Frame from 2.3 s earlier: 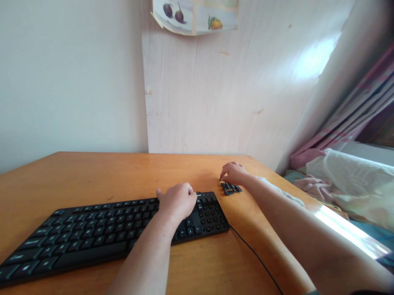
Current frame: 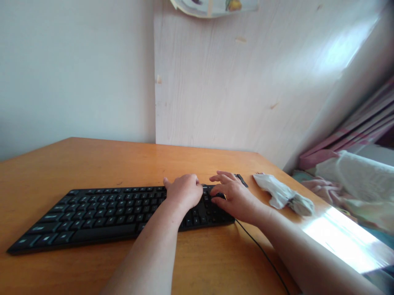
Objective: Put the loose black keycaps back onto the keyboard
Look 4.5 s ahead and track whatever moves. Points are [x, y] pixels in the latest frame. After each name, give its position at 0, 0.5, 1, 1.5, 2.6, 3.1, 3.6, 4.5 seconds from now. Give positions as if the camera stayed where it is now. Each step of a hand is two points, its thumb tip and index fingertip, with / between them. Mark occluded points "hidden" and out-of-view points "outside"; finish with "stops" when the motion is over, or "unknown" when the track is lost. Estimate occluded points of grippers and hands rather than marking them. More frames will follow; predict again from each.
right hand: [215, 199]/[212, 199] [214, 199]/[213, 201] [214, 199]/[213, 201] [216, 198]/[212, 200] [225, 206]/[219, 206] [224, 205]/[217, 205] [227, 201]/[220, 201] [233, 186]/[224, 184]

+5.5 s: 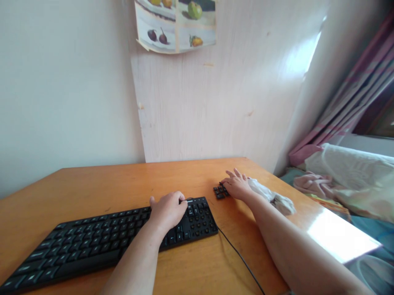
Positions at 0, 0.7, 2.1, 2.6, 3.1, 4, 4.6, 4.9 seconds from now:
small black keycap: [221, 184] [219, 183] [216, 181] [217, 182] [202, 196] [202, 209] stops
right hand: [224, 183]/[221, 184] [224, 178]/[221, 178] [218, 182]/[218, 180] [218, 182]/[218, 181] [205, 197]/[204, 197] [205, 211]/[204, 211] stops

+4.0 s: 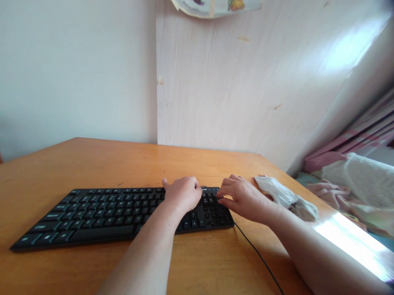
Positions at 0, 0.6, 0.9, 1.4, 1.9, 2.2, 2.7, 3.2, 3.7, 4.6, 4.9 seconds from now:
right hand: [220, 201]/[218, 201] [220, 199]/[220, 202] [220, 200]/[219, 202] [219, 201]/[223, 206] [219, 201]/[223, 207] [221, 198]/[224, 204] [228, 207]/[221, 206] [229, 211]/[224, 210] [228, 209]/[221, 207] [226, 214]/[215, 206] [223, 212]/[212, 205]

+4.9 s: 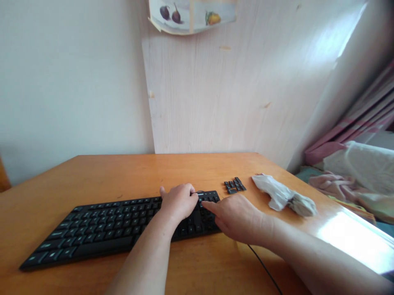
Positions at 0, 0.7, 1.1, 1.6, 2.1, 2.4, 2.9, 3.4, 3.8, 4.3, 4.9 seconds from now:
small black keycap: hidden hidden [237, 179] [237, 179] [236, 180] [240, 180] [243, 181] [237, 182] [226, 202] [220, 204] [215, 205]
right hand: [219, 215]/[209, 210] [224, 200]/[214, 199] [243, 172]/[234, 170] [245, 177]/[239, 176] [237, 177]/[240, 180] [240, 177]/[243, 180] [244, 180]/[245, 181] [235, 178]/[236, 181] [223, 197]/[224, 195] [221, 203]/[221, 200] [218, 205]/[222, 204]

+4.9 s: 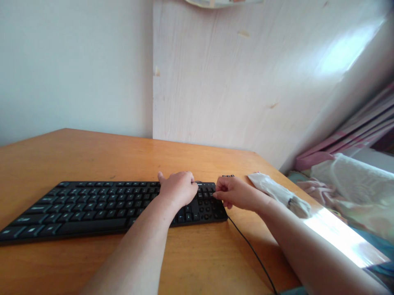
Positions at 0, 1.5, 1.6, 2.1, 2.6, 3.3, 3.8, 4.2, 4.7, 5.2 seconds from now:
small black keycap: [214, 196] [223, 188] [225, 188] [220, 196] [220, 199] hidden hidden hidden hidden hidden
right hand: [216, 197]/[220, 195] [222, 192]/[227, 193] [224, 191]/[230, 193] [217, 198]/[227, 200] [216, 200]/[226, 201] [214, 188]/[223, 199] [216, 189]/[222, 200] [213, 193]/[224, 201] [216, 197]/[227, 202] [216, 195]/[226, 201]

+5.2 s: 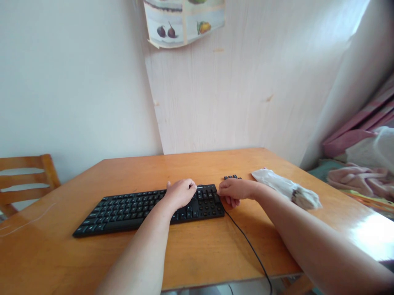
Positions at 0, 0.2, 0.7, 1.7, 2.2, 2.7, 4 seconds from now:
left hand: [196, 186]/[196, 191] [197, 187]/[197, 192] [202, 190]/[197, 192] [203, 190]/[198, 191] [196, 184]/[196, 192] unknown
right hand: [215, 195]/[226, 200] [212, 189]/[225, 200] [216, 189]/[227, 200] [216, 196]/[228, 202] [219, 193]/[229, 199] [237, 159]/[238, 169] [242, 165]/[242, 171]

